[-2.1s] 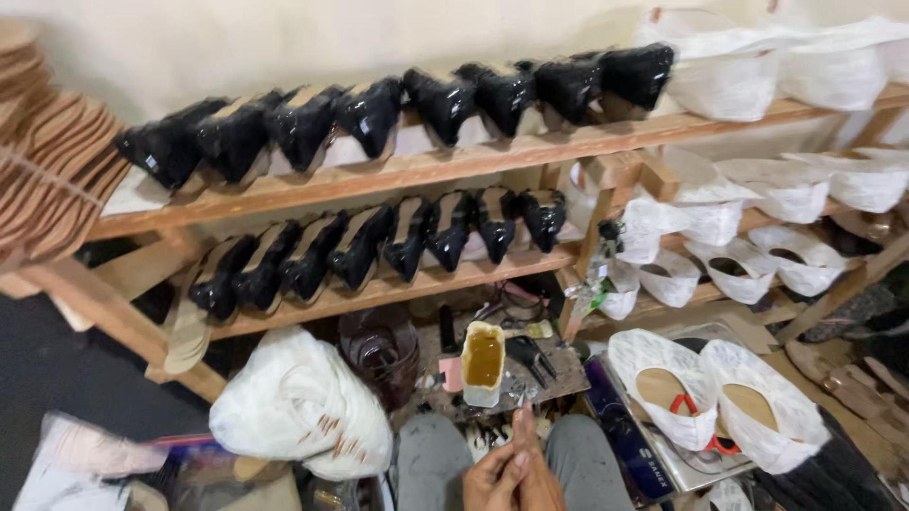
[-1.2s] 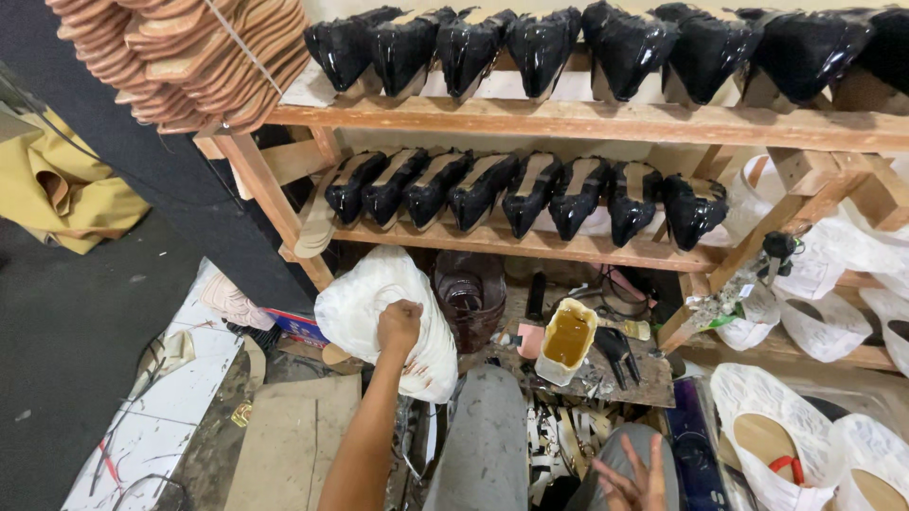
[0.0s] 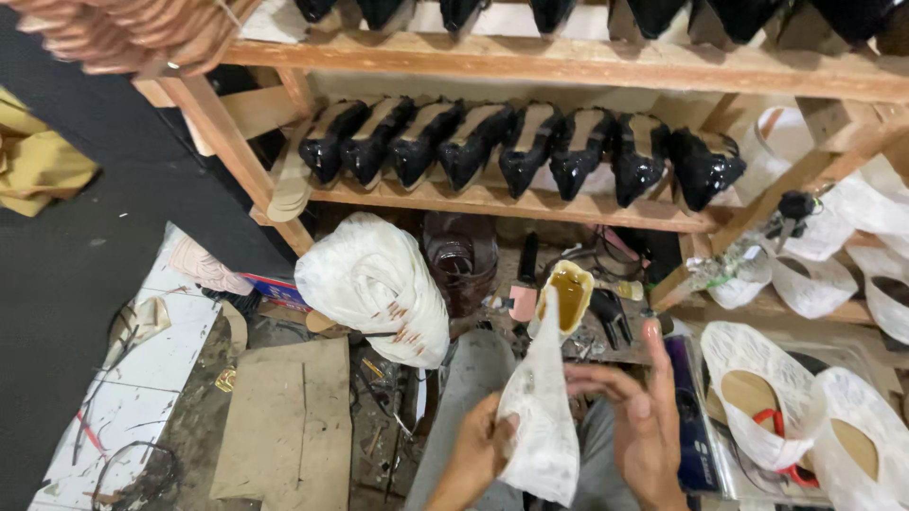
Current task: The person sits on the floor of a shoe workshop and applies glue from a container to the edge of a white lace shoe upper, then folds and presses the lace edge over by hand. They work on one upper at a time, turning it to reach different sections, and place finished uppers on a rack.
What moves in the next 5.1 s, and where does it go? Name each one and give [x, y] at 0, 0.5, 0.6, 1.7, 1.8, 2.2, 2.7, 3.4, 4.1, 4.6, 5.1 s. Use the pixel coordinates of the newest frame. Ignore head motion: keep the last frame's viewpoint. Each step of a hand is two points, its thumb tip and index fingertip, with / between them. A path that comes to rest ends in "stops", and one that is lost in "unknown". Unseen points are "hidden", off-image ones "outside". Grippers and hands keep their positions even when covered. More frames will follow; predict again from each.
white lace shoe upper: [541, 412] [468, 382] [467, 381] [494, 383] [501, 394] [513, 399] [509, 375] [483, 431] [509, 435] [411, 437] [490, 425]
left hand: [516, 417]/[524, 399] [478, 410]/[487, 386] [476, 403]/[484, 380] [492, 394]/[481, 413] [492, 389]/[488, 406] [487, 384]/[496, 362] [490, 397]/[489, 365] [491, 377]/[490, 382] [483, 373]/[491, 366] [460, 364]/[473, 355] [469, 360]/[482, 344]
right hand: [614, 384]/[648, 324] [537, 327]/[554, 314] [543, 324]/[561, 321] [627, 457]/[553, 403] [623, 459]/[554, 401] [578, 462]/[552, 412] [539, 325]/[562, 316] [598, 407]/[540, 372] [576, 427]/[535, 385] [538, 321]/[558, 309] [612, 376]/[556, 360]

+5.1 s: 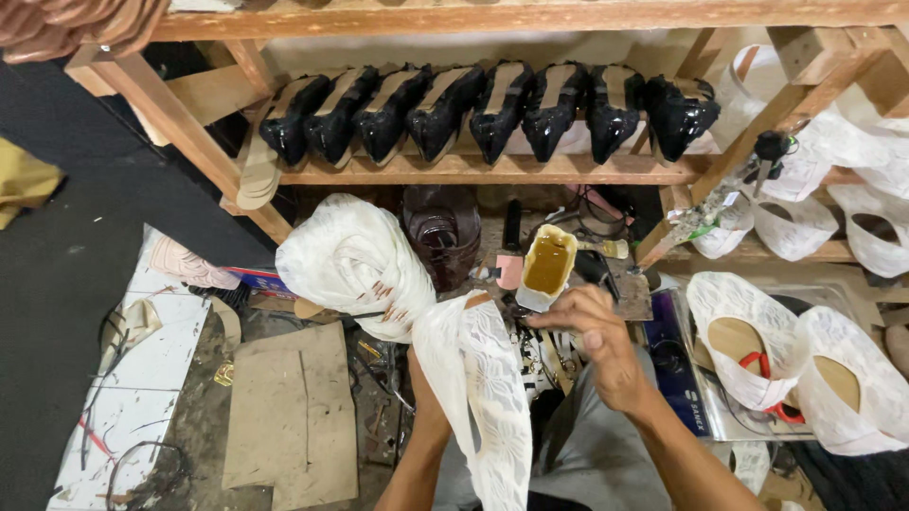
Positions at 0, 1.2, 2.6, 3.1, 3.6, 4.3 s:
white lace shoe upper: [480, 390] [482, 389] [468, 399] [456, 402] [447, 398] [439, 392]
left hand: [454, 329]/[467, 313] [465, 324]/[461, 298] [489, 356]/[499, 343] [480, 356]/[495, 340] [467, 346]/[481, 331] [484, 382]/[497, 360]
right hand: [590, 331]/[538, 321] [597, 409]/[530, 369] [584, 308]/[539, 314] [617, 357]/[533, 347] [611, 382]/[533, 355] [556, 348]/[519, 329]

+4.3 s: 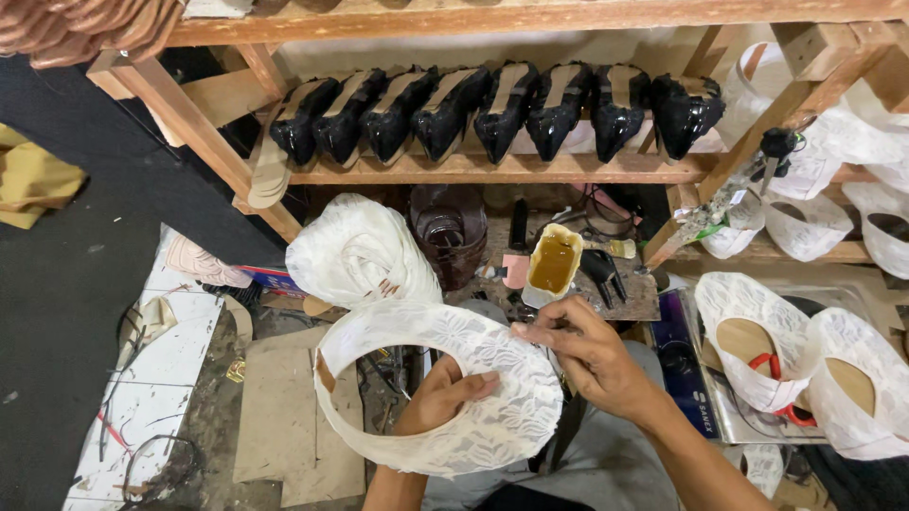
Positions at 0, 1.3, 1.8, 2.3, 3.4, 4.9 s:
white lace shoe upper: [443, 389] [432, 407] [460, 417] [447, 416] [438, 400] [437, 391]
left hand: [487, 379]/[501, 358] [464, 373]/[477, 357] [500, 390]/[512, 359] [478, 382]/[496, 361] [470, 384]/[484, 375] [469, 369]/[472, 345]
right hand: [559, 346]/[521, 327] [537, 280]/[556, 283] [616, 325]/[522, 342] [641, 347]/[545, 343] [553, 281]/[552, 267] [601, 398]/[531, 366]

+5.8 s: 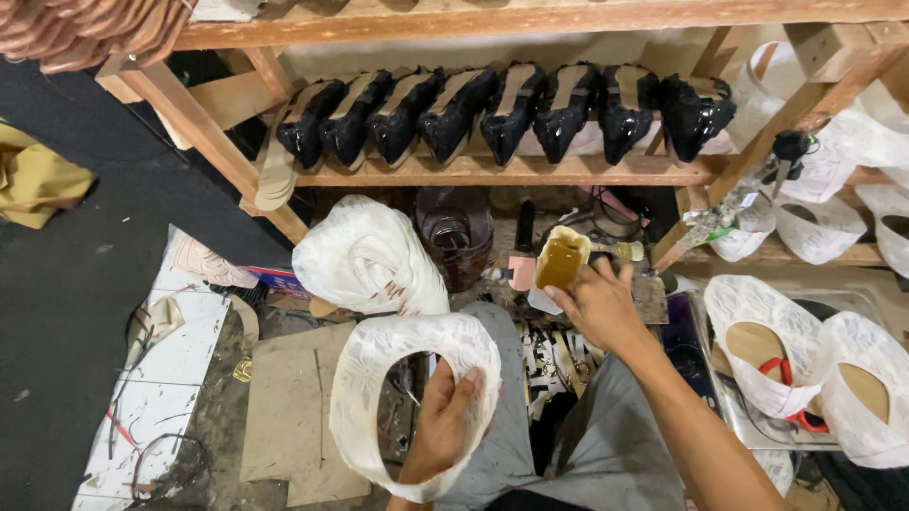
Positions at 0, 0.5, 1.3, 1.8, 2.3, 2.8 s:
white lace shoe upper: [415, 397] [446, 377] [458, 374] [462, 375] [482, 382] [458, 359]
left hand: [479, 373]/[486, 346] [512, 385]/[519, 350] [500, 372]/[482, 384] [497, 365]/[477, 381] [497, 359]/[487, 364] [499, 350]/[504, 348]
right hand: [546, 292]/[561, 298] [608, 384]/[535, 347] [585, 433]/[533, 378] [556, 442]/[531, 385] [579, 422]/[535, 370] [602, 344]/[611, 290]

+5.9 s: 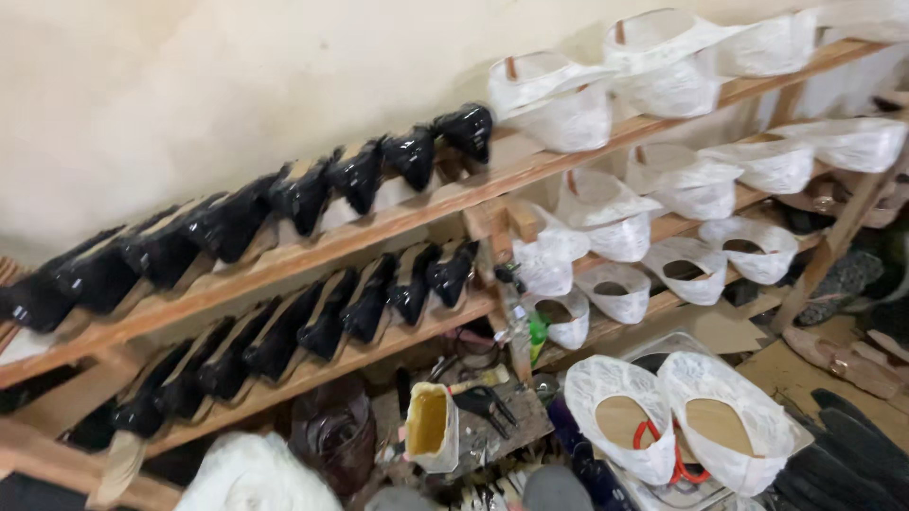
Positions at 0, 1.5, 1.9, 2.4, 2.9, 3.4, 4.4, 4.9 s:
white lace shoe upper: hidden [199, 501] [410, 478] outside outside outside outside outside
left hand: [384, 461]/[382, 441] outside outside/[336, 501] outside outside outside outside outside

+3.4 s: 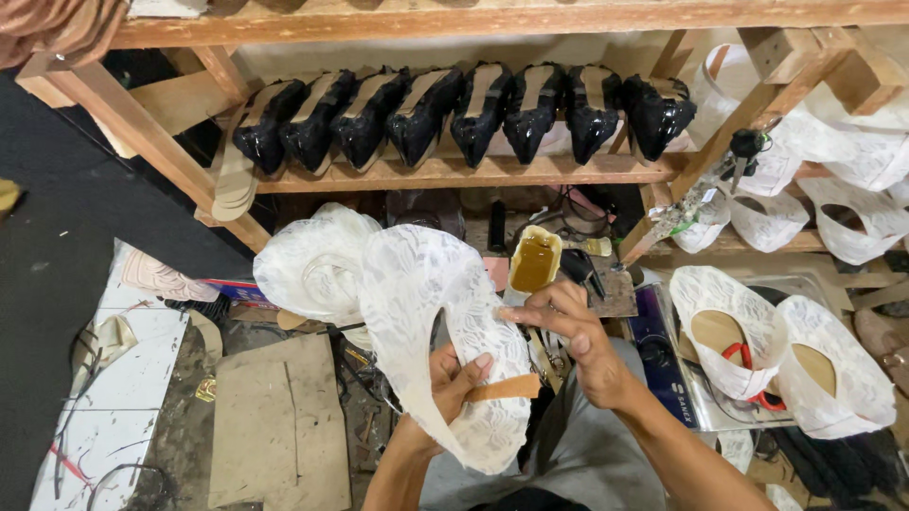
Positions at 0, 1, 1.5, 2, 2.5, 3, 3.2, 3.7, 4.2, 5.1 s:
white lace shoe upper: [447, 338] [467, 369] [450, 358] [445, 401] [455, 402] [484, 388] [478, 391] [469, 376] [472, 397] [441, 393]
left hand: [486, 357]/[495, 341] [462, 340]/[463, 351] [452, 334]/[445, 321] [459, 338]/[452, 326] [456, 333]/[460, 325] [459, 331]/[462, 313] [456, 330]/[455, 311] [437, 323]/[438, 307] [448, 324]/[446, 314] [467, 355]/[476, 347]
right hand: [584, 336]/[509, 312] [535, 380]/[506, 340] [531, 390]/[504, 341] [520, 283]/[534, 273] [546, 303]/[527, 311] [567, 361]/[507, 343] [557, 384]/[503, 353] [553, 400]/[508, 363] [521, 330]/[510, 284] [513, 284]/[536, 278]

